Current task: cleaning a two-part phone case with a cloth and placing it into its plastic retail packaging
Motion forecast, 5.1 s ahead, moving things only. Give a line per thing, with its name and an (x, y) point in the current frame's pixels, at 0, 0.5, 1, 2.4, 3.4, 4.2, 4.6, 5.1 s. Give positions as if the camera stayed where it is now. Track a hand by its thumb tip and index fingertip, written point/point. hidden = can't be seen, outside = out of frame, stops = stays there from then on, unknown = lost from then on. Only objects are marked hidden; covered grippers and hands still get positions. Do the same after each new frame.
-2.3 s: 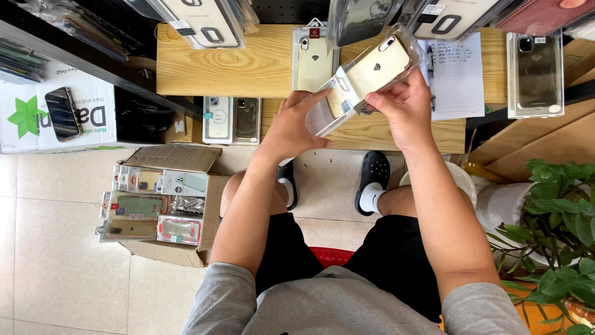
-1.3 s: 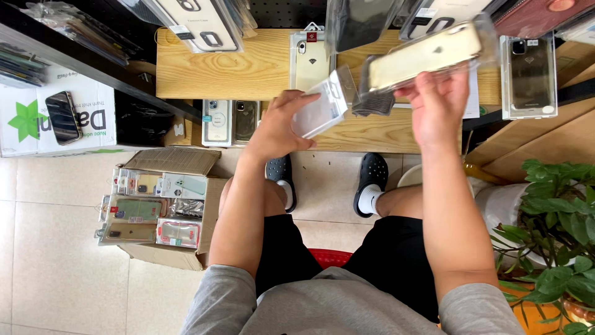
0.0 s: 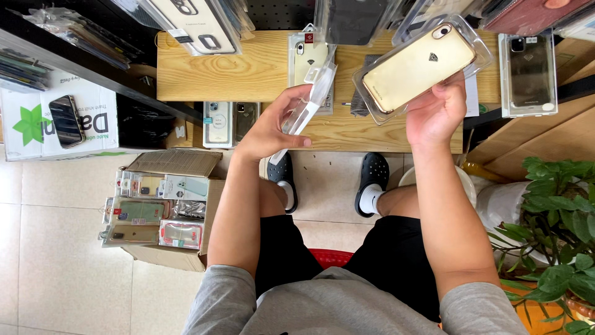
clear plastic retail box: (306, 107) (257, 87) (254, 85) (250, 88) stops
clear molded plastic tray: (421, 69) (406, 76) (357, 101) (333, 101) (332, 110) (300, 77) (307, 74) (307, 74)
clear gold-edged phone case: (419, 67) (404, 76) (355, 103) (335, 95) (345, 97) (343, 100) (334, 99) (327, 93)
white phone-shaped insert card: (421, 65) (406, 74) (356, 101) (335, 92) (345, 95) (343, 98) (334, 97) (327, 91)
left hand: (312, 144)/(312, 89) (278, 94)/(247, 84) (282, 98)/(252, 75) (319, 100)/(320, 99) (316, 98)/(318, 94) (293, 95)/(280, 98) (327, 102)/(326, 94) (299, 91)/(314, 78)
right hand: (436, 89)/(444, 61) (421, 91)/(432, 58) (380, 116)/(379, 97) (322, 122)/(358, 89) (357, 94)/(363, 91) (356, 96)/(360, 94) (344, 99)/(350, 93) (323, 126)/(346, 80)

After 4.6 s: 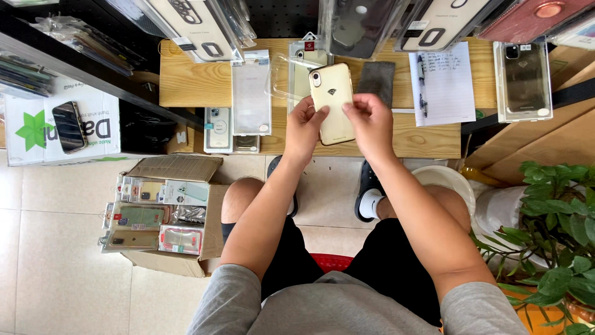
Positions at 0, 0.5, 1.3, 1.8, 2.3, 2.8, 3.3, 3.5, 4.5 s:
clear gold-edged phone case: (334, 104) (327, 98) (323, 101) (320, 106) (323, 106) (323, 106) (323, 104) (322, 101) (330, 96)
white phone-shaped insert card: (334, 102) (326, 96) (323, 100) (320, 105) (321, 105) (322, 105) (322, 103) (324, 102) (327, 97)
left hand: (326, 107)/(325, 99) (299, 97)/(314, 84) (289, 93)/(302, 76) (299, 105)/(297, 83) (294, 105)/(291, 90) (297, 104)/(291, 98) (296, 101)/(297, 100) (297, 97)/(307, 94) (309, 98)/(305, 93)
right hand: (343, 105)/(349, 98) (322, 131)/(345, 86) (322, 127)/(331, 107) (323, 130)/(328, 111) (323, 125)/(328, 111) (322, 124)/(324, 116) (322, 123)/(326, 113) (321, 123)/(330, 111) (337, 122)/(347, 81)

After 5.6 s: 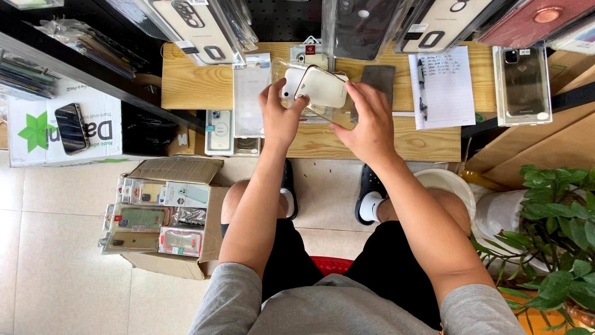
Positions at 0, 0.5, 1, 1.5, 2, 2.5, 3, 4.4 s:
clear gold-edged phone case: (329, 99) (327, 101) (325, 103) (320, 101) (308, 115) (309, 115) (326, 129) (327, 133)
gray cleaning cloth: (377, 90) (377, 90) (377, 90) (377, 90) (373, 94) (374, 110) (333, 104) (334, 101)
left hand: (305, 99)/(284, 82) (299, 101)/(299, 75) (296, 104)/(297, 77) (306, 95)/(311, 73) (270, 94)/(315, 75) (273, 90)/(326, 76) (307, 92)/(341, 84) (304, 100)/(338, 90)
right hand: (335, 124)/(346, 83) (335, 125)/(343, 86) (334, 126)/(341, 89) (319, 130)/(341, 92) (378, 99)/(397, 85) (378, 106)/(383, 98) (336, 122)/(329, 107) (339, 113)/(334, 95)

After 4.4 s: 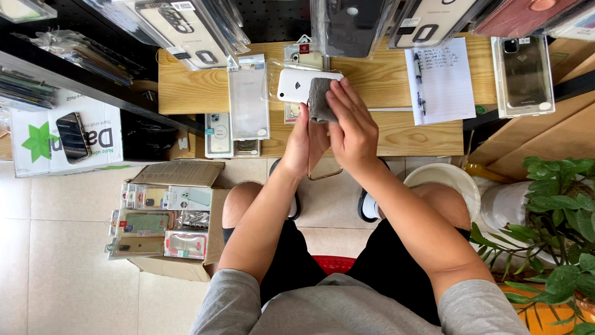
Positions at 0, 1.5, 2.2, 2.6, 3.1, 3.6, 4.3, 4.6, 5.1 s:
clear gold-edged phone case: (323, 132) (319, 123) (270, 108) (281, 107) (323, 131) (332, 135) (328, 128) (294, 111) (331, 133)
gray cleaning cloth: (325, 100) (332, 108) (288, 151) (330, 125) (339, 110) (354, 108) (357, 105) (319, 136) (344, 107)
left hand: (298, 100)/(332, 88) (317, 109)/(321, 79) (231, 86)/(260, 63) (245, 85)/(287, 74) (297, 111)/(323, 88) (319, 111)/(341, 91) (316, 111)/(332, 82) (268, 98)/(285, 70) (317, 98)/(335, 82)
right hand: (332, 112)/(326, 94) (333, 118)/(331, 95) (287, 171)/(273, 162) (332, 111)/(335, 109) (340, 96)/(355, 96) (355, 90)/(367, 90) (358, 87)/(369, 96) (321, 121)/(330, 114) (347, 92)/(354, 88)

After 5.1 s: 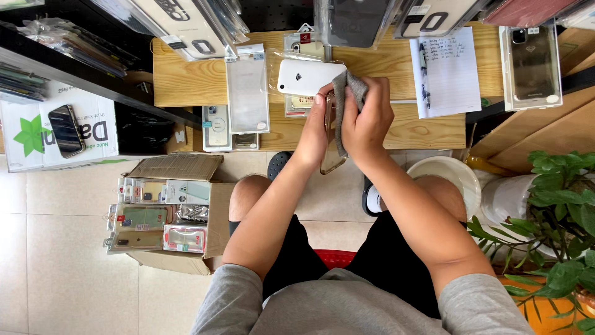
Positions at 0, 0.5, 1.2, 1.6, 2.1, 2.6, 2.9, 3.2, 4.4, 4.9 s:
clear gold-edged phone case: (333, 128) (302, 106) (310, 112) (314, 112) (315, 118) (292, 105) (323, 118) (276, 98) (298, 102) (279, 93)
gray cleaning cloth: (348, 102) (300, 151) (305, 147) (373, 99) (343, 112) (329, 120) (348, 108) (322, 125) (326, 118) (332, 115)
left hand: (319, 92)/(337, 75) (262, 74)/(310, 72) (272, 97)/(315, 71) (279, 80)/(315, 67) (278, 85)/(316, 76) (255, 79)/(285, 65) (290, 88)/(321, 87) (230, 81)/(256, 65) (283, 87)/(275, 74) (256, 86)/(264, 59)
right hand: (350, 86)/(358, 81) (302, 145)/(298, 139) (310, 138)/(307, 133) (394, 83)/(393, 84) (342, 104)/(344, 100) (326, 111)/(331, 113) (350, 88)/(350, 89) (320, 114)/(323, 112) (329, 121)/(316, 119) (344, 118)/(327, 117)

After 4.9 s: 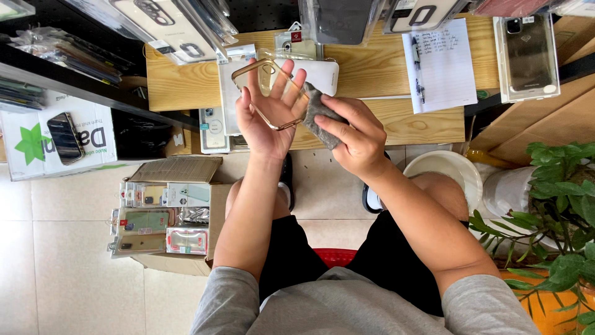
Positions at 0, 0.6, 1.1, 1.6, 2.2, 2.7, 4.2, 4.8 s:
clear gold-edged phone case: (270, 94) (269, 90) (313, 105) (326, 127) (291, 101) (325, 118) (326, 115) (324, 122)
gray cleaning cloth: (322, 115) (325, 115) (343, 107) (345, 101) (362, 93) (351, 96) (339, 111) (328, 105)
left hand: (245, 88)/(253, 61) (246, 86)/(250, 62) (298, 101)/(317, 91) (328, 122)/(336, 119) (276, 95)/(300, 83) (309, 103)/(332, 101) (310, 99)/(318, 96) (307, 99)/(322, 69)
right hand: (334, 118)/(317, 117) (322, 116)/(321, 104) (339, 102)/(342, 87) (338, 102)/(336, 90) (367, 73)/(365, 72) (352, 82)/(353, 74) (331, 87)/(327, 92) (330, 100)/(327, 86)

